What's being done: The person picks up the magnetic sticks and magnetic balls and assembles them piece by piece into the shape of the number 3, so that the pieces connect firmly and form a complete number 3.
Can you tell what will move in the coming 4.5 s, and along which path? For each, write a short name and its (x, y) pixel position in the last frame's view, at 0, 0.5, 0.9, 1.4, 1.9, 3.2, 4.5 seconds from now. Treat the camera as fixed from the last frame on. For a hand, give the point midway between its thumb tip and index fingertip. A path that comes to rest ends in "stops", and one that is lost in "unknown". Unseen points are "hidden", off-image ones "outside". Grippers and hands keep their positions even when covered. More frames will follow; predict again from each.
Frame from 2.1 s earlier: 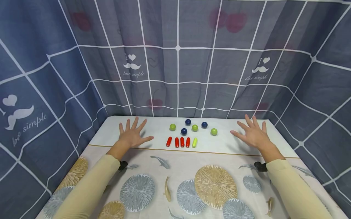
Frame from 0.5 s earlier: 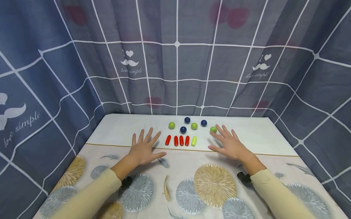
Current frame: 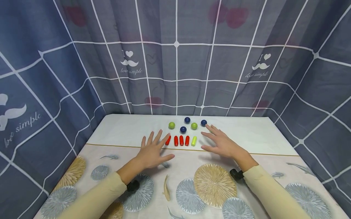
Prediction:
lime green magnetic stick: (194, 141) (194, 141) (194, 141) (194, 141) (194, 141) (196, 151) (189, 163)
left hand: (170, 146) (177, 146) (177, 150) (177, 155) (177, 159) (179, 161) (184, 166)
right hand: (202, 141) (196, 139) (195, 140) (194, 140) (193, 141) (198, 154) (190, 167)

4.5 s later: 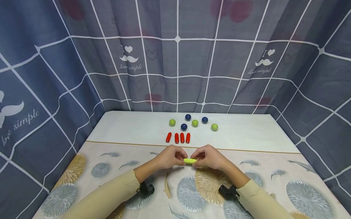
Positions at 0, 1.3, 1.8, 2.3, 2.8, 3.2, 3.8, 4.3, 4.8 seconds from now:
green magnetic ball: (214, 127) (214, 127) (214, 127) (214, 127) (214, 127) (214, 129) (212, 138) (207, 151) (204, 159)
right hand: (191, 165) (211, 130) (215, 125) (213, 126) (213, 127) (213, 130) (210, 139) (206, 152) (202, 161)

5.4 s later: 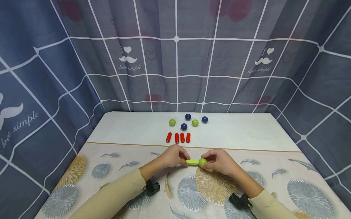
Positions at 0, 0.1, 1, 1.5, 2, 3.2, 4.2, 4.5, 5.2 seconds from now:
green magnetic ball: (172, 123) (172, 123) (172, 123) (173, 122) (172, 122) (178, 137) (181, 157) (183, 159) (183, 159)
left hand: (188, 165) (188, 164) (170, 125) (172, 121) (172, 122) (178, 139) (182, 160) (183, 162) (186, 162)

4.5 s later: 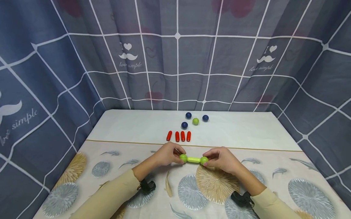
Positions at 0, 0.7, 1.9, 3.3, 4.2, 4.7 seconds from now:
right hand: (203, 163) (203, 162) (193, 136) (189, 137) (191, 140) (193, 139)

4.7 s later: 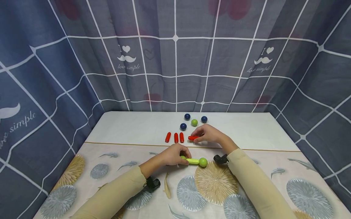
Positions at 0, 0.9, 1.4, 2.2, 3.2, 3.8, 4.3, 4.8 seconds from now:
red magnetic stick: (194, 138) (198, 139) (200, 142) (203, 147) (202, 151) stops
left hand: (188, 163) (192, 164) (197, 163) (200, 164) stops
right hand: (192, 140) (197, 142) (199, 143) (201, 147) (201, 152) (197, 139) (190, 125) (202, 119)

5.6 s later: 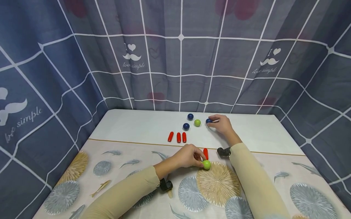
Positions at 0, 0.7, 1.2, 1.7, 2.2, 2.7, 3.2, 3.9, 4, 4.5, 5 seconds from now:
dark blue magnetic ball: (209, 122) (206, 134) (205, 144) stops
red magnetic stick: (171, 137) (171, 137) (171, 137) (171, 137) (171, 137) (171, 137) (171, 136) (184, 130) (187, 132) (198, 134) (201, 134)
left hand: (204, 166) (204, 167) (204, 166) (204, 166) (192, 147) (172, 132) (172, 135) (185, 130) (188, 130) (199, 133) (202, 134)
right hand: (208, 121) (206, 134) (206, 144) (205, 146) (207, 149) (206, 154) stops

